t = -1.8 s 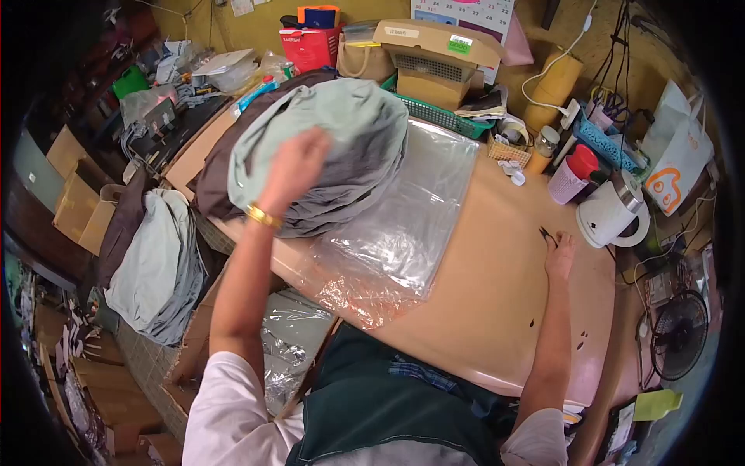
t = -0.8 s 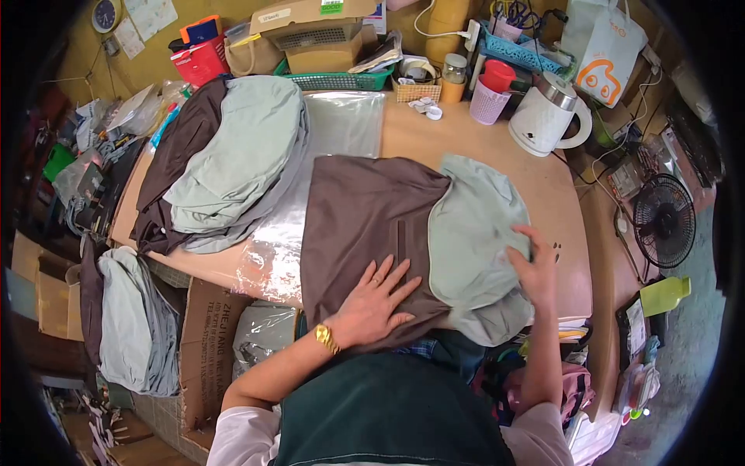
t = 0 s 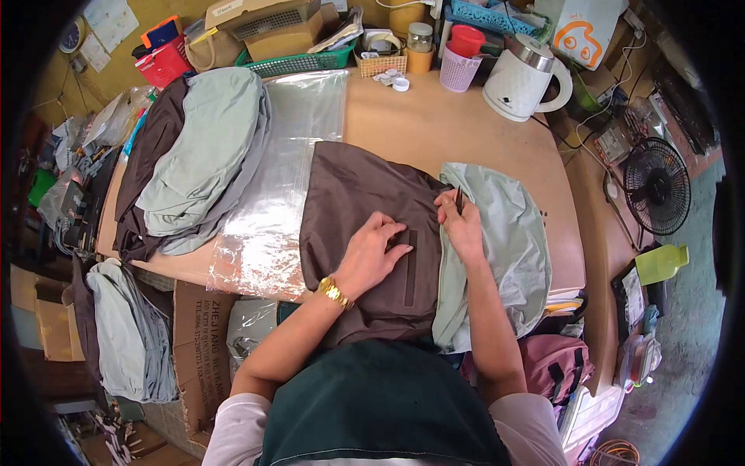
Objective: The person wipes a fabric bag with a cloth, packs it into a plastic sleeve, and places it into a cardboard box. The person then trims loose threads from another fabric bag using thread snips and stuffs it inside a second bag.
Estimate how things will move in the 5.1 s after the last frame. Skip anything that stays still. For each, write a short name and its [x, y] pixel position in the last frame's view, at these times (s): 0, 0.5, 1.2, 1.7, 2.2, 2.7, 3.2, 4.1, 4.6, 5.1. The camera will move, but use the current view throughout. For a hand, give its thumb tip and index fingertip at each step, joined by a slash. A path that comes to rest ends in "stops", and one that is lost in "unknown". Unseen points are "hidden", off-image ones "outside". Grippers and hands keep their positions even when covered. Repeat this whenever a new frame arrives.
pale green fabric bag with brown lining: [428, 250] [426, 247] [424, 246] [425, 245] [423, 244] [425, 247] [428, 246] [415, 246] [387, 248] [377, 250]
black thread snips: [459, 200] [437, 215] [426, 225] [425, 223] [432, 217] [421, 228] [441, 216] [556, 191] [345, 175] [329, 165]
left hand: [406, 251]/[405, 228] [382, 220]/[378, 224] [388, 224]/[384, 219] [389, 223]/[383, 223] [376, 218]/[376, 219] [393, 224]/[389, 223] [328, 189]/[333, 214] [288, 181]/[266, 163] [260, 181]/[255, 178] [253, 168]/[257, 163]
right hand: [445, 195]/[438, 204] [429, 216]/[436, 198] [420, 232]/[426, 217] [422, 230]/[428, 215] [424, 224]/[433, 203] [418, 232]/[422, 219] [423, 221]/[434, 202] [534, 182]/[534, 190] [323, 189]/[330, 168] [307, 174]/[320, 173]

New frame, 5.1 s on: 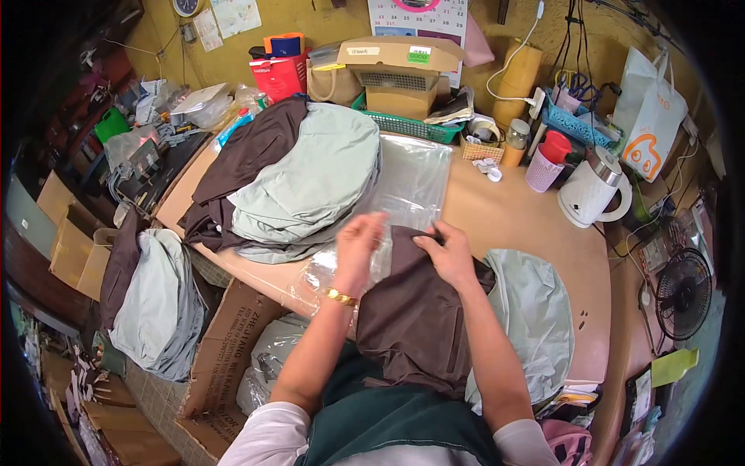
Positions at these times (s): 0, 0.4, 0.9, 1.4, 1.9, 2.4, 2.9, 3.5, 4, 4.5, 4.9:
pale green fabric bag with brown lining: [456, 317] [468, 328] [474, 340] [472, 345] [488, 318] [521, 304] [532, 304] [526, 303] [528, 296] [523, 292] [529, 286]
black thread snips: [438, 236] [476, 261] [461, 264] [453, 260] [501, 272] [531, 237] [484, 260] [485, 266] [482, 258] [507, 237] [520, 226]
left hand: [374, 217]/[376, 214] [425, 244]/[425, 240] [420, 245]/[429, 256] [429, 251]/[432, 265] [399, 277]/[390, 246] [461, 306]/[435, 261] [445, 336]/[429, 342] [384, 244]/[394, 246] [437, 263]/[427, 277] [393, 252]/[367, 216] [428, 337]/[416, 348]
right hand: [418, 238]/[427, 240] [448, 261]/[460, 263] [463, 275]/[471, 254] [458, 270]/[469, 275] [497, 278]/[506, 261] [525, 248]/[529, 235] [480, 265]/[491, 260] [479, 266]/[486, 256] [479, 262]/[486, 254] [501, 229]/[501, 235] [513, 218]/[522, 219]

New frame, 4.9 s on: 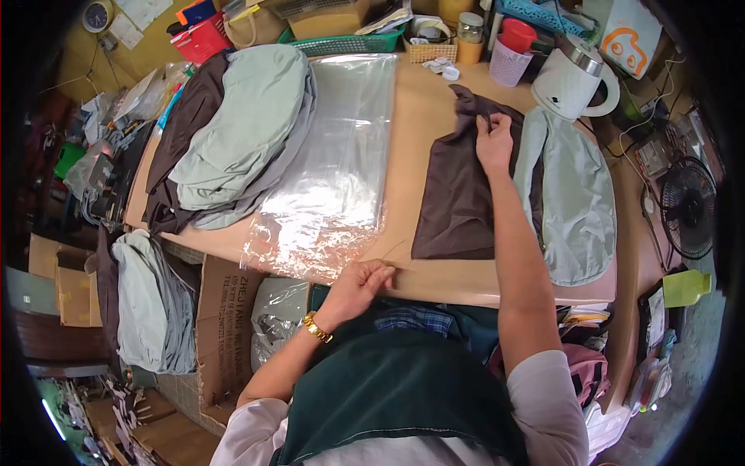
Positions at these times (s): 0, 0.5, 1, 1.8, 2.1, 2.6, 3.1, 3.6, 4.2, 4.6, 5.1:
pale green fabric bag with brown lining: [514, 192] [503, 188] [503, 188] [492, 194] [491, 195] [490, 195] [502, 191] [493, 192] [493, 194] [498, 193] [486, 228]
black thread snips: [490, 123] [458, 216] [442, 224] [402, 258] [405, 252] [409, 253] [441, 225] [433, 230] [403, 241] [458, 224] [455, 164]
left hand: [395, 270]/[387, 284] [412, 253]/[407, 246] [380, 252]/[390, 257] [375, 254]/[382, 265] [375, 256]/[382, 267] [375, 260]/[381, 272] [395, 262]/[396, 239] [387, 235]/[398, 238] [388, 240]/[396, 243] [371, 254]/[379, 257] [320, 177]/[288, 140]
right hand: [478, 115]/[491, 116] [442, 211]/[447, 211] [428, 229]/[439, 207] [414, 261]/[422, 262] [415, 261]/[425, 254] [420, 260]/[429, 258] [413, 225]/[428, 231] [418, 220]/[424, 223] [424, 254]/[418, 237] [437, 229]/[450, 206] [439, 170]/[442, 155]

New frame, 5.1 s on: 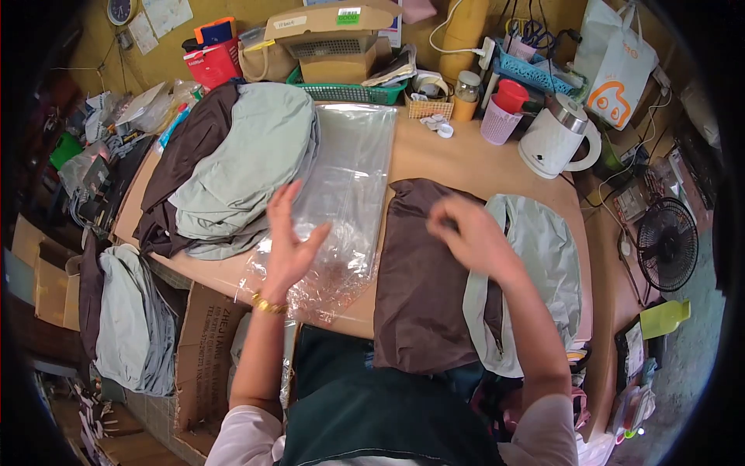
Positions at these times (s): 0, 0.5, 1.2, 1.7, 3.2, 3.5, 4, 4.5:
pale green fabric bag with brown lining: [471, 280] [474, 280] [490, 285] [488, 249] [363, 234] [383, 238] [381, 235] [401, 254]
black thread snips: [448, 224] [442, 181] [516, 166] [543, 86] [524, 208] stops
left hand: [324, 226]/[297, 187] [419, 196]/[412, 194] [423, 258]/[413, 262] [369, 307]/[359, 309] [378, 276]/[389, 288] [252, 230]/[218, 202] [384, 268]/[380, 250] [346, 215]/[341, 207]
right hand: [434, 228]/[436, 214] [423, 184]/[423, 185] [491, 157]/[492, 158] [524, 76]/[514, 81] [440, 301]/[441, 281] [460, 280]/[462, 281] [457, 293]/[461, 292] [476, 310]/[481, 307]

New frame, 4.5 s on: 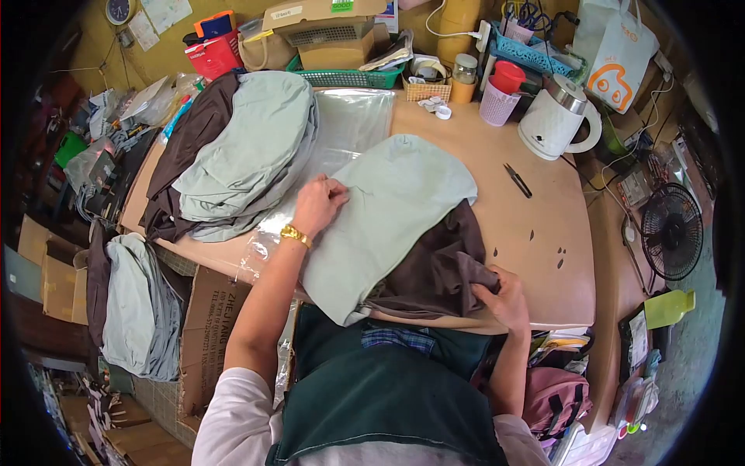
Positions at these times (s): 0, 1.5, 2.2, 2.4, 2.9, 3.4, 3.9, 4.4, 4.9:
pale green fabric bag with brown lining: [396, 231] [411, 160] [427, 178] [424, 166] [413, 205] [408, 211] [413, 207] [409, 200] [440, 211]
left hand: [343, 193]/[338, 186] [434, 263]/[431, 261] [425, 289]/[426, 290] [422, 272]/[418, 276] [407, 232]/[406, 198] [407, 232]/[405, 200] [406, 231]/[405, 198] [353, 228]/[356, 198] [409, 277]/[418, 269]
right hand: [472, 288]/[477, 284] [425, 208]/[426, 167] [411, 158]/[426, 118] [432, 155]/[447, 119] [404, 286]/[404, 279] [379, 271]/[378, 265] [342, 305]/[340, 282] [467, 245]/[473, 221] [505, 238]/[502, 214]

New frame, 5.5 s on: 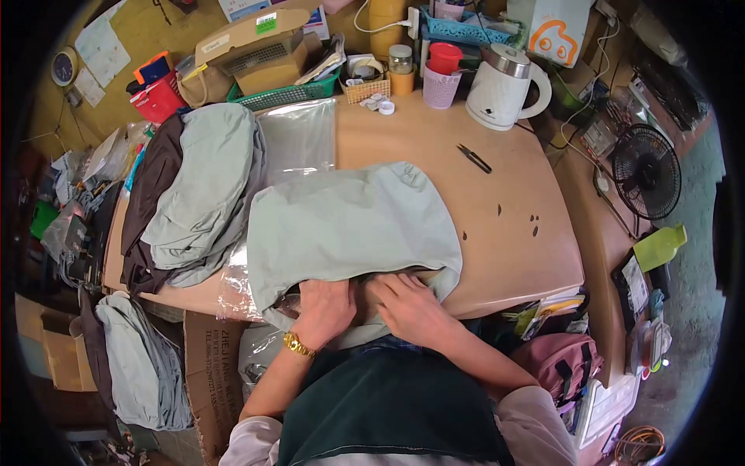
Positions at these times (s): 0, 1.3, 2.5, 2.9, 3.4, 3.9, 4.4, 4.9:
pale green fabric bag with brown lining: [353, 233] [370, 228] [360, 237] [363, 229] [363, 235] [369, 242] [365, 222] [371, 224]
left hand: [352, 282]/[348, 267] [374, 260]/[372, 244] [376, 270]/[371, 244] [387, 254]/[384, 229] [398, 281]/[405, 258] [280, 240]/[269, 225] [249, 218]/[247, 217] [332, 304]/[306, 271]
right hand: [383, 307]/[377, 285] [366, 306]/[370, 285] [401, 300]/[408, 274] [402, 298]/[406, 270] [412, 293]/[424, 259] [422, 170]/[426, 161] [464, 123]/[461, 126] [451, 186]/[447, 187]

